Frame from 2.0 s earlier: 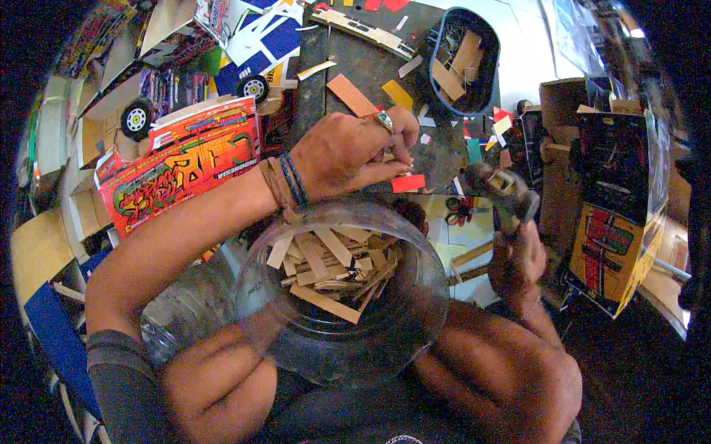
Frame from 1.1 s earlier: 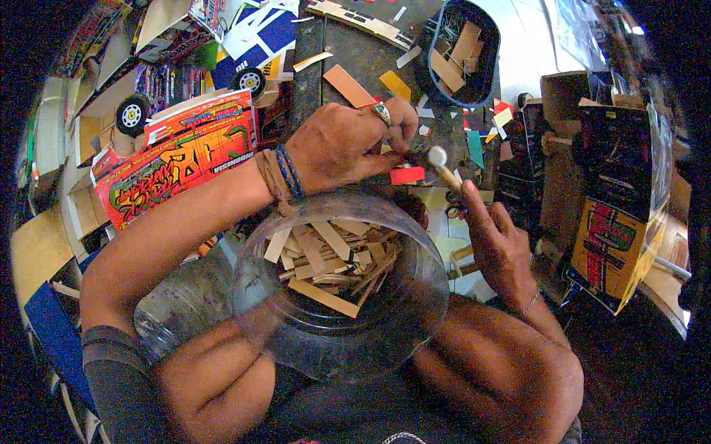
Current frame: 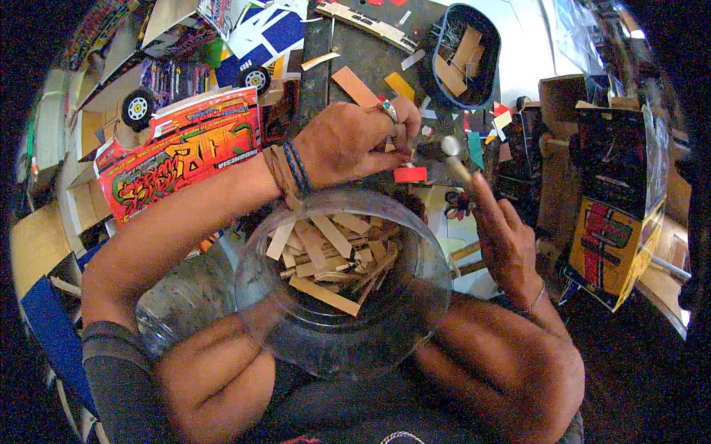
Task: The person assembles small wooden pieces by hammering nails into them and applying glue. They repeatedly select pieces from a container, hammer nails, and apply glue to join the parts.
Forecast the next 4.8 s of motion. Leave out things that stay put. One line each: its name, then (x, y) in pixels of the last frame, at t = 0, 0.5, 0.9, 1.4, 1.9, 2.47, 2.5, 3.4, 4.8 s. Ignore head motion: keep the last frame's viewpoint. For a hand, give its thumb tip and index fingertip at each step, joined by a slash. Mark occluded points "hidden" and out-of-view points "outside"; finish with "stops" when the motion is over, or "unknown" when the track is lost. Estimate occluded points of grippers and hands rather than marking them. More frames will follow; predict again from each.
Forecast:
ball-peen hammer with wooden handle: (464, 178) (472, 167) (489, 152) (490, 125) (504, 143) (547, 152) (545, 150) (542, 163) (546, 163)
small rectangular wooden piece: hidden (425, 117) (414, 130) (460, 129) (475, 153) (515, 171) (514, 173) (513, 196) (524, 193)
long wooden strip with black markings: (366, 24) (366, 24) (366, 24) (366, 24) (369, 29) (452, 148) (460, 159) (487, 172) (494, 172)
left hand: (402, 160)/(398, 143) (414, 109)/(417, 96) (406, 98)/(410, 91) (454, 119)/(443, 115) (383, 58)/(409, 36) (453, 148)/(495, 104) (461, 163)/(503, 122) (480, 207)/(513, 174) (492, 205)/(511, 177)
right hand: (482, 221)/(474, 177) (471, 212)/(485, 167) (475, 193)/(483, 166) (451, 160)/(473, 144) (488, 156)/(484, 151) (518, 190)/(520, 164) (515, 192)/(518, 164) (512, 213)/(519, 181) (521, 208)/(530, 175)

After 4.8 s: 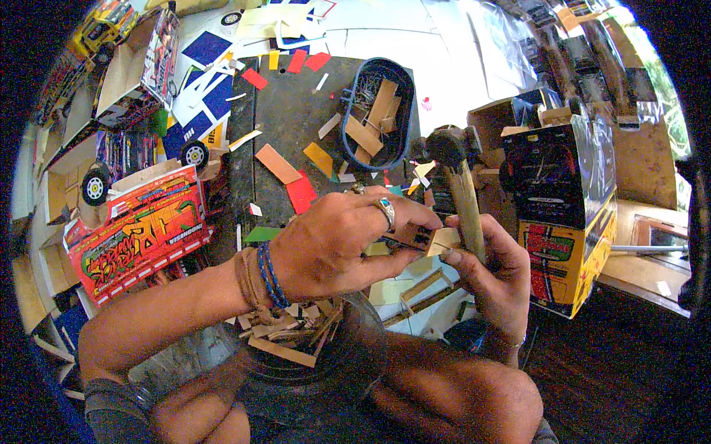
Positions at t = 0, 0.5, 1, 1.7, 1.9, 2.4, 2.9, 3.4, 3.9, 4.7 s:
ball-peen hammer with wooden handle: (465, 205) (463, 205) (459, 203) (460, 204) (497, 201) (496, 282) (472, 282) (525, 260) (488, 197) (480, 193)
left hand: (410, 260)/(424, 231) (428, 266)/(400, 245) (422, 272)/(440, 238) (416, 259)/(444, 240) (413, 259)/(439, 239) (414, 255)/(439, 235) (413, 253)/(438, 234) (412, 252)/(437, 234) (415, 256)/(442, 236) (423, 258)/(428, 223)
right hand: (444, 253)/(451, 220) (444, 257)/(450, 223) (444, 257)/(449, 224) (448, 255)/(454, 218) (473, 247)/(489, 211) (485, 304)/(497, 273) (477, 302)/(484, 284) (477, 273)/(487, 239) (448, 237)/(447, 222) (454, 231)/(456, 233)

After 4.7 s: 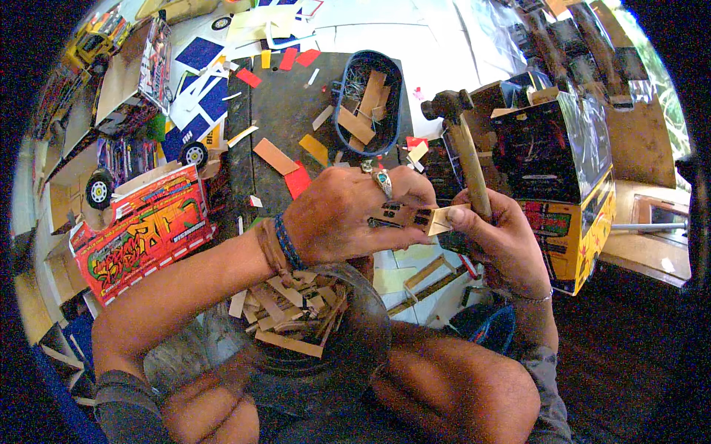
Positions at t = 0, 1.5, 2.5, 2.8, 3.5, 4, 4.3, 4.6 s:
long wooden strip with black markings: (394, 216) (397, 218) (413, 228) (410, 227) (410, 240) (406, 228) stops
left hand: (420, 238)/(422, 203) (418, 238)/(425, 210) (433, 241)/(440, 221) (431, 233)/(424, 220) (430, 234)/(420, 228) (439, 250)/(440, 207) (431, 256)/(437, 214) (434, 255)/(437, 214)
right hand: (449, 210)/(451, 213) (451, 213)/(452, 214) (448, 217)/(450, 223) (446, 215)/(448, 220) (447, 217)/(451, 220) (439, 223)/(443, 225) (443, 223)/(449, 223) (448, 222)/(448, 221)

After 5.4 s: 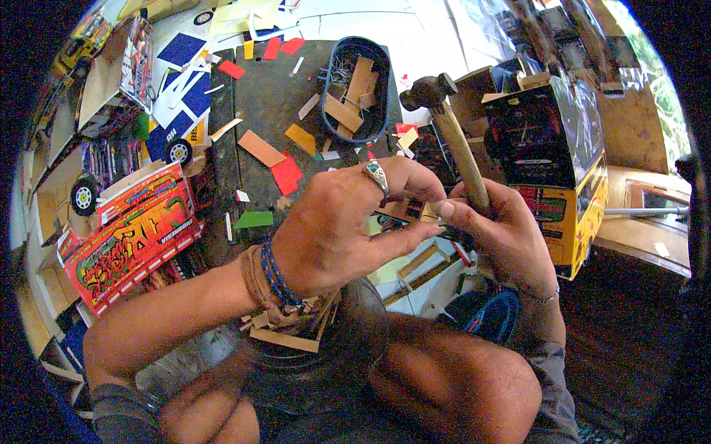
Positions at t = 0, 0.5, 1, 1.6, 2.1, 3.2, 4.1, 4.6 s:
ball-peen hammer with wooden handle: (463, 160) (466, 159) (496, 163) (480, 239) (500, 239) (541, 252) (485, 180) (492, 176)
small rectangular wooden piece: (434, 212) (442, 207) (445, 203) (428, 201) (442, 201) (448, 201) (450, 206) (452, 207)
long wooden strip with black markings: (396, 210) (385, 207) (383, 199) (380, 200) (380, 200) (381, 203) (390, 207) (415, 210)
left hand: (431, 233)/(432, 197) (422, 225)/(428, 189) (418, 214)/(412, 177) (415, 218)/(413, 165) (417, 217)/(410, 170) (415, 216)/(412, 174) (421, 222)/(422, 173) (430, 237)/(434, 189)
right hand: (439, 207)/(442, 207) (440, 207)/(437, 207) (497, 198)/(495, 165) (483, 273)/(490, 228) (493, 269)/(509, 225) (498, 266)/(518, 223) (469, 205)/(456, 204) (469, 196)/(462, 205)

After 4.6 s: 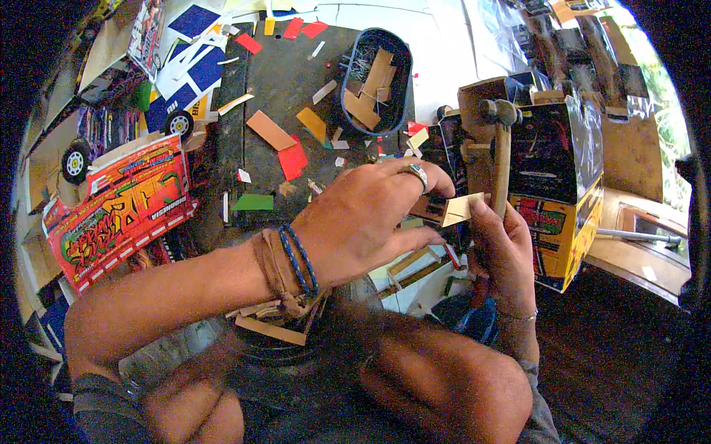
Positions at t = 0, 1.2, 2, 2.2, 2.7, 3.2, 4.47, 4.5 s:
ball-peen hammer with wooden handle: (500, 183) (496, 179) (472, 240) (471, 241) (478, 244) (519, 225) (449, 154) (446, 154)
small rectangular wooden piece: (460, 209) (459, 203) (437, 198) (432, 200) (444, 198) (446, 198) (415, 153) (414, 153)
long wooden strip with black markings: (424, 208) (419, 203) (397, 196) (394, 197) (394, 197) (393, 198) hidden hidden
left hand: (436, 237)/(445, 189) (435, 222)/(432, 195) (416, 211)/(421, 185) (415, 216)/(416, 187) (413, 217)/(416, 187) (414, 216)/(410, 187) (400, 200)/(413, 174) (401, 200)/(412, 174)
right hand: (476, 200)/(467, 208) (482, 197)/(466, 198) (469, 273)/(484, 229) (464, 274)/(481, 230) (473, 270)/(482, 233) (490, 250)/(503, 214) (434, 170)/(401, 176) (433, 170)/(400, 176)

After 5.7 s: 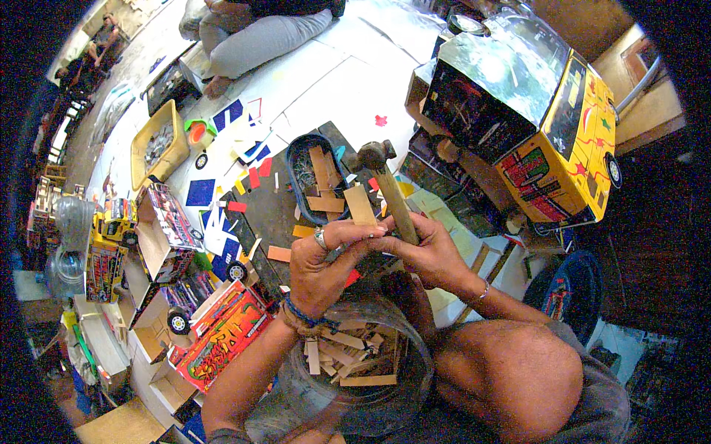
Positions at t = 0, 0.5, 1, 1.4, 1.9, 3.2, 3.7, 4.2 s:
ball-peen hammer with wooden handle: (398, 209) (397, 209) (395, 209) (396, 206) (365, 177) (377, 172) (375, 173) (455, 203)
right hand: (378, 243)/(372, 226) (376, 244)/(377, 232) (377, 243)/(375, 225) (381, 240)/(376, 227) (341, 204)/(343, 214) (351, 198)/(353, 202) (351, 198)/(354, 203) (470, 226)/(446, 176)

